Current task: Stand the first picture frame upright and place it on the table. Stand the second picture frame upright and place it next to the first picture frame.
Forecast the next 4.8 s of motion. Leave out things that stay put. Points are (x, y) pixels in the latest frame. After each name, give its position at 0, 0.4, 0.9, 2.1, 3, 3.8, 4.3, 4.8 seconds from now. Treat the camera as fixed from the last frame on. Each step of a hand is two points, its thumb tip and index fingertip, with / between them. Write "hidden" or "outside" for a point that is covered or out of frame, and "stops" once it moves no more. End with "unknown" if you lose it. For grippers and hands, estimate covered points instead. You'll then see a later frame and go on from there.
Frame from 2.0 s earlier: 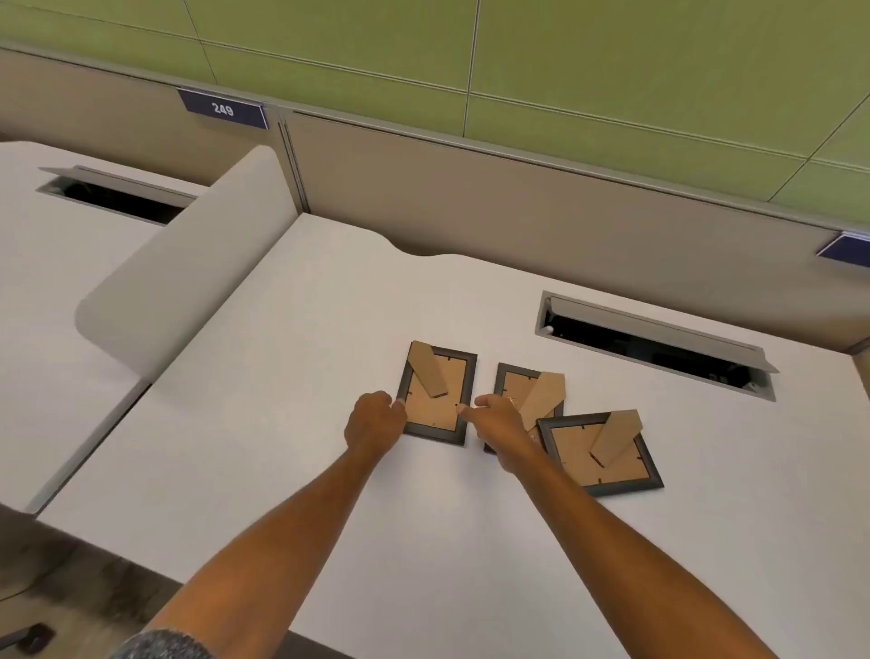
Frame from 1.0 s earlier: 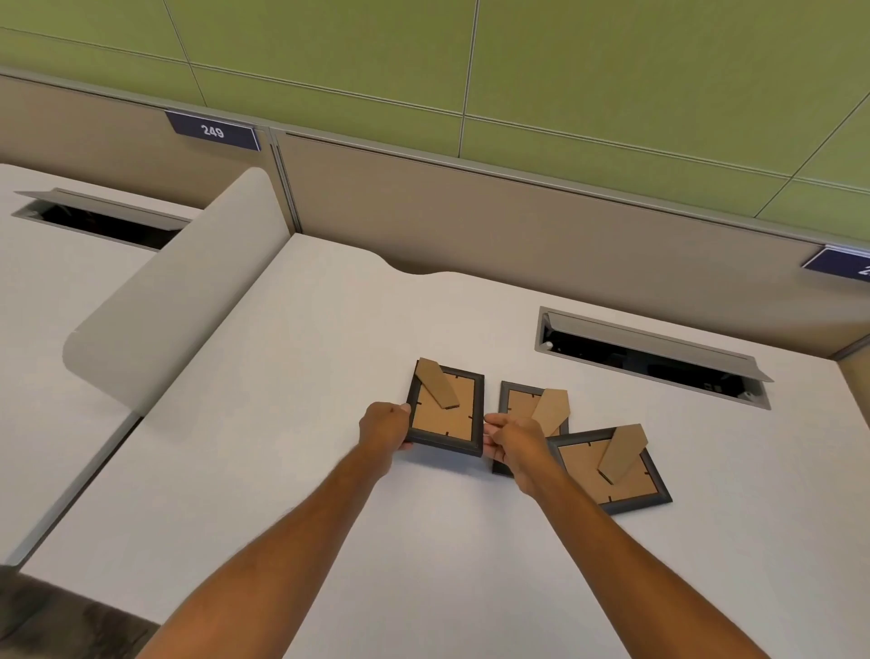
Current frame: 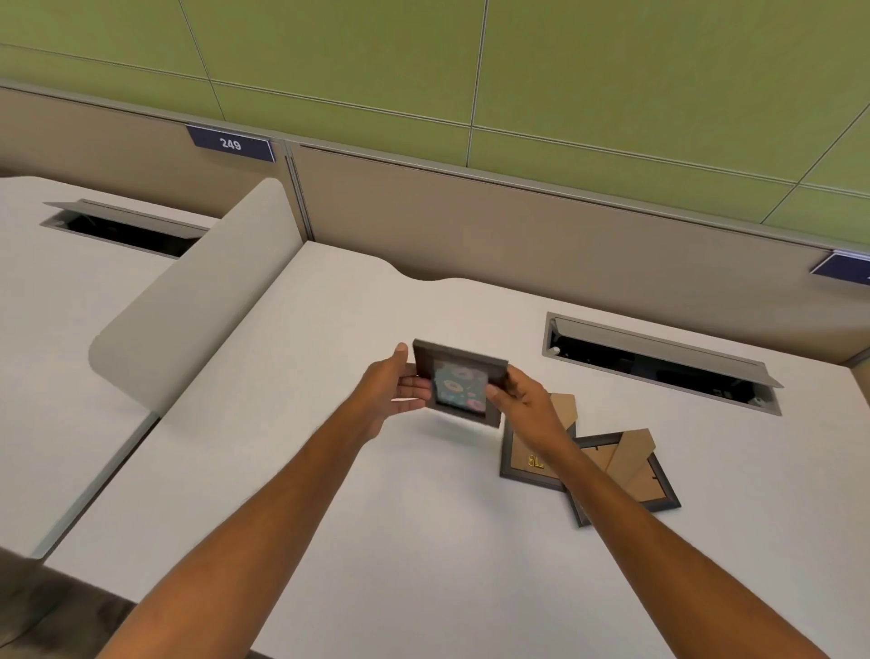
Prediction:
brown picture frame with donut print: (459, 383) (465, 384) (460, 387) (401, 358) (393, 363) stops
left hand: (404, 351)/(424, 376) (417, 360)/(424, 371) (411, 369)/(426, 381) (358, 311)/(383, 327) (339, 319)/(357, 334) (472, 416)/(480, 417) (547, 437)/(553, 431) (555, 437)/(567, 443)
right hand: (490, 387)/(480, 371) (499, 364)/(495, 356) (494, 358)/(490, 355) (424, 333)/(418, 336) (433, 323)/(412, 339) (585, 395)/(560, 407) (629, 505)/(620, 495) (630, 515)/(623, 504)

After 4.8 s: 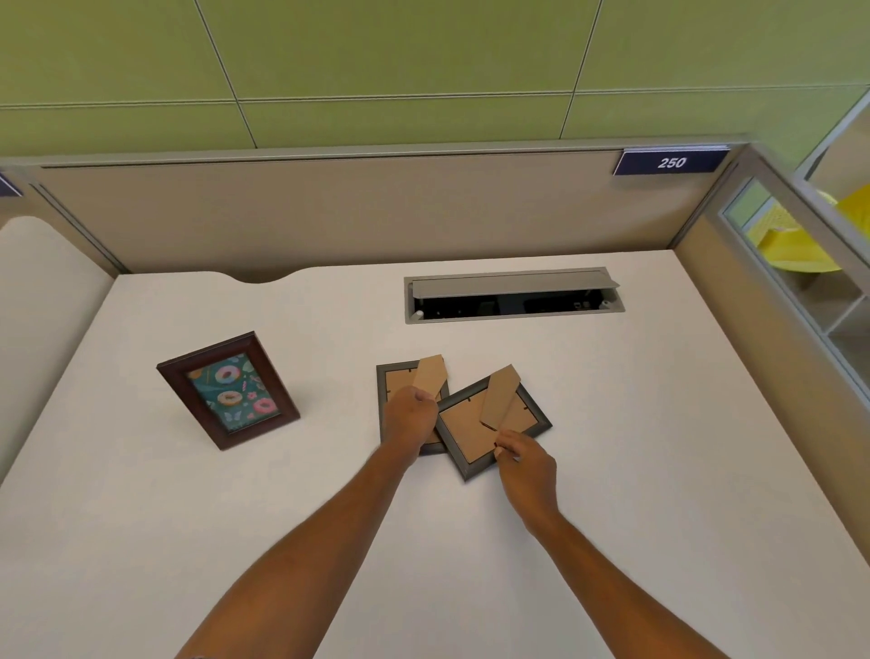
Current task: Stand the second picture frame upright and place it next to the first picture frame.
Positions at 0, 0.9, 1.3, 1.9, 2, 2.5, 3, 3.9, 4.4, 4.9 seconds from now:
brown picture frame with birthday print: (493, 423) (497, 421) (511, 418) (506, 390) (503, 386) (470, 398) (414, 416) (205, 464) (118, 484) (108, 461)
left hand: (421, 405)/(433, 408) (446, 407)/(450, 404) (456, 401)/(455, 405) (439, 344)/(452, 374) (434, 341)/(449, 369) (411, 359)/(433, 383) (352, 363)/(383, 380) (91, 456)/(159, 444) (3, 481)/(76, 471) (12, 454)/(79, 449)
right hand: (505, 453)/(498, 444) (510, 464)/(511, 439) (524, 473)/(535, 427) (533, 390)/(536, 389) (531, 382)/(531, 378) (499, 381)/(496, 376) (437, 393)/(436, 383) (243, 437)/(247, 418) (194, 490)/(199, 460) (209, 483)/(212, 459)

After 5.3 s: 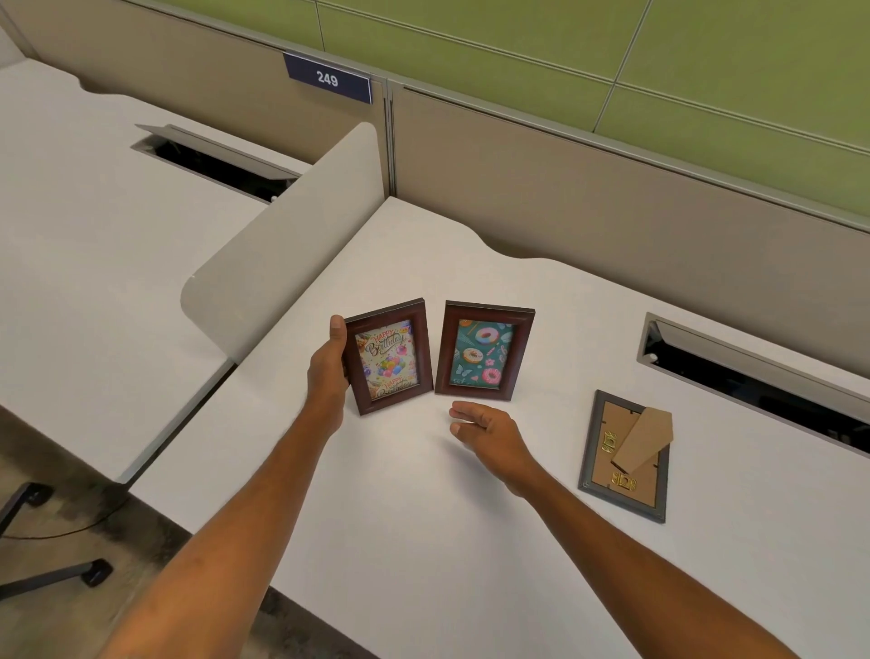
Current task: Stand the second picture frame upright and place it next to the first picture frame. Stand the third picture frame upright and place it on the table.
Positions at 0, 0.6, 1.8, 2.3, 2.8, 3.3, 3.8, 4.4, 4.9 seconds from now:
black picture frame with flower print: (627, 454) (627, 454) (627, 454) (633, 454) (639, 445) (661, 439) (662, 448) (641, 467) (632, 453)
left hand: (342, 318)/(371, 336) (329, 328)/(355, 338) (585, 466)/(577, 469) (600, 480)/(600, 488) (613, 446)/(612, 434) (627, 411)/(626, 414) (633, 393)/(633, 414) (638, 407)/(642, 430) (621, 407)/(626, 427)
right hand: (456, 427)/(456, 407) (470, 428)/(470, 408) (673, 482)/(669, 467) (677, 494)/(671, 484) (689, 498)/(691, 469) (692, 477)/(693, 440) (724, 440)/(722, 427) (706, 440)/(699, 431) (700, 427)/(681, 420)

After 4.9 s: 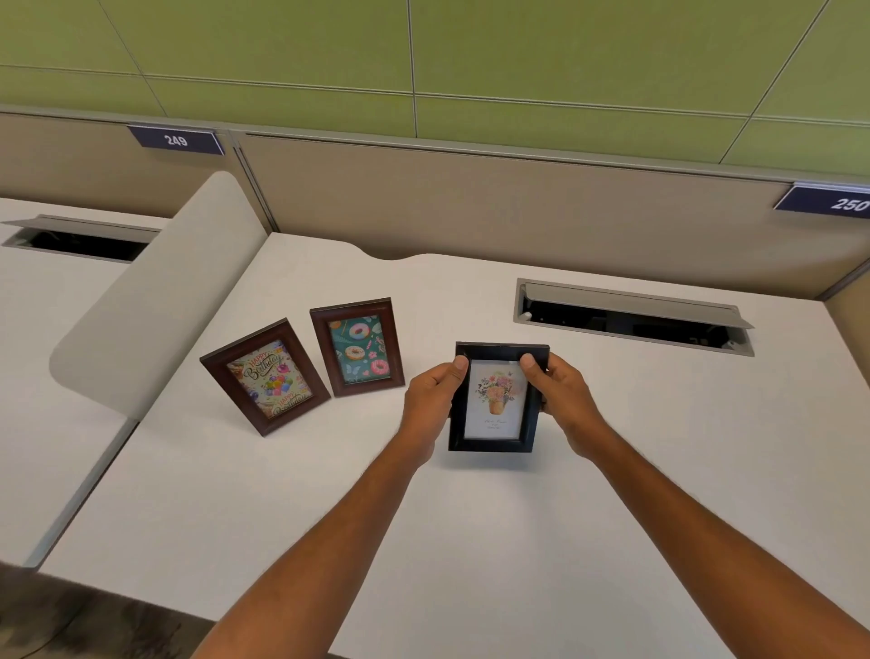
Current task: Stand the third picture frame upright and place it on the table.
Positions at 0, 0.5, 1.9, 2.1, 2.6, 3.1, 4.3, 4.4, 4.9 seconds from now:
black picture frame with flower print: (496, 397) (473, 385) (444, 341) (444, 342) (444, 341) (445, 342) (693, 372) (727, 373) (802, 344)
left hand: (462, 358)/(476, 374) (433, 355)/(448, 363) (416, 396)/(413, 380) (417, 396)/(414, 381) (419, 383)/(416, 369) (421, 386)/(419, 372) (689, 320)/(693, 359) (723, 312)/(733, 351) (827, 273)/(820, 313)
right hand: (526, 356)/(518, 356) (494, 331)/(481, 352) (460, 296)/(452, 313) (465, 297)/(459, 313) (478, 305)/(471, 319) (483, 319)/(473, 316) (783, 345)/(771, 333) (818, 346)/(806, 335) outside

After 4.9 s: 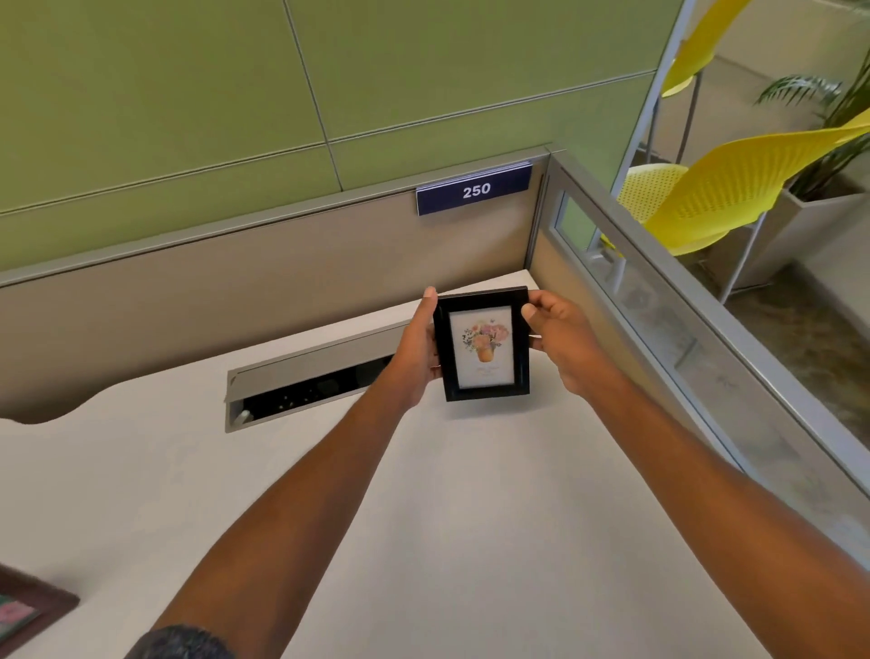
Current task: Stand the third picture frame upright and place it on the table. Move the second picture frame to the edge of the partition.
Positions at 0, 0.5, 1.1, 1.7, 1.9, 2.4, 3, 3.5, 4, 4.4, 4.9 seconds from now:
brown picture frame with donut print: (20, 609) (20, 609) (20, 609) (20, 609) (20, 609) (20, 609) (20, 609) (20, 609) outside (14, 580) (53, 553)
black picture frame with flower print: (483, 344) (507, 294) (510, 287) stops
left hand: (439, 288)/(470, 317) (476, 236)/(496, 263) (480, 232)/(500, 253) (462, 233)/(481, 256) (431, 246)/(444, 266) (323, 340)/(333, 350) (117, 478)/(141, 475) outside outside outside outside
right hand: (531, 309)/(513, 303) (549, 263)/(537, 255) (552, 258)/(541, 249) (553, 265)/(564, 244) (555, 268)/(571, 246) (470, 312)/(471, 292) (249, 430)/(252, 412) (15, 534)/(24, 516) outside outside (52, 547)/(45, 536)

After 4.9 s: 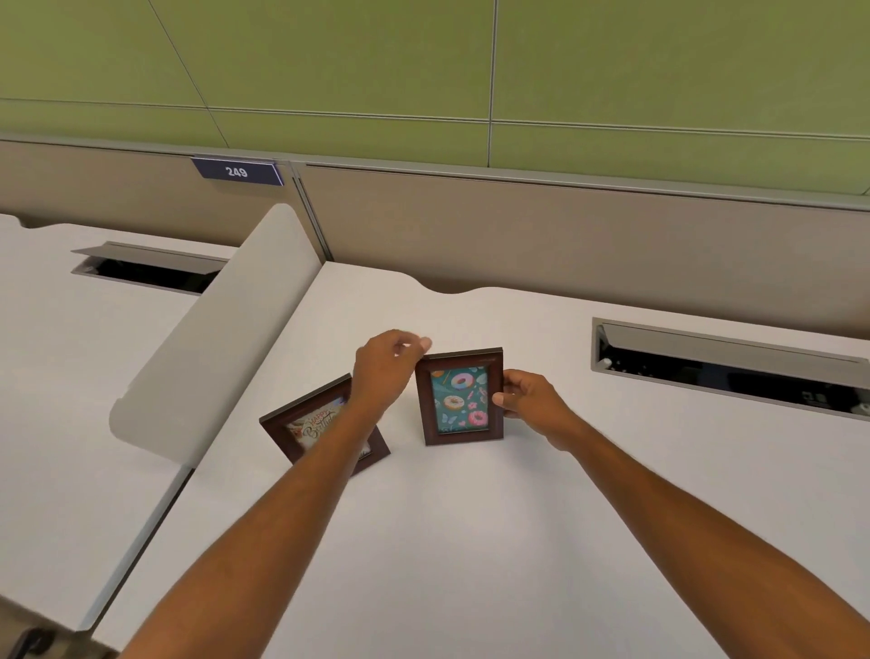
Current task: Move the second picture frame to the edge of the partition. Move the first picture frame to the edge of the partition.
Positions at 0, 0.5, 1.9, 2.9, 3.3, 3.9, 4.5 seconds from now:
brown picture frame with donut print: (461, 397) (489, 393) (568, 302) stops
left hand: (423, 340)/(420, 353) (443, 344)/(476, 373) (535, 245)/(552, 275) (487, 283)/(500, 305) (477, 317)/(495, 335) (379, 396)/(410, 416) (257, 454)/(295, 466)
right hand: (499, 396)/(489, 384) (532, 396)/(522, 382) (601, 304)/(596, 295) (622, 308)/(624, 300) (584, 326)/(582, 320) (451, 370)/(443, 367) (361, 385)/(359, 409)

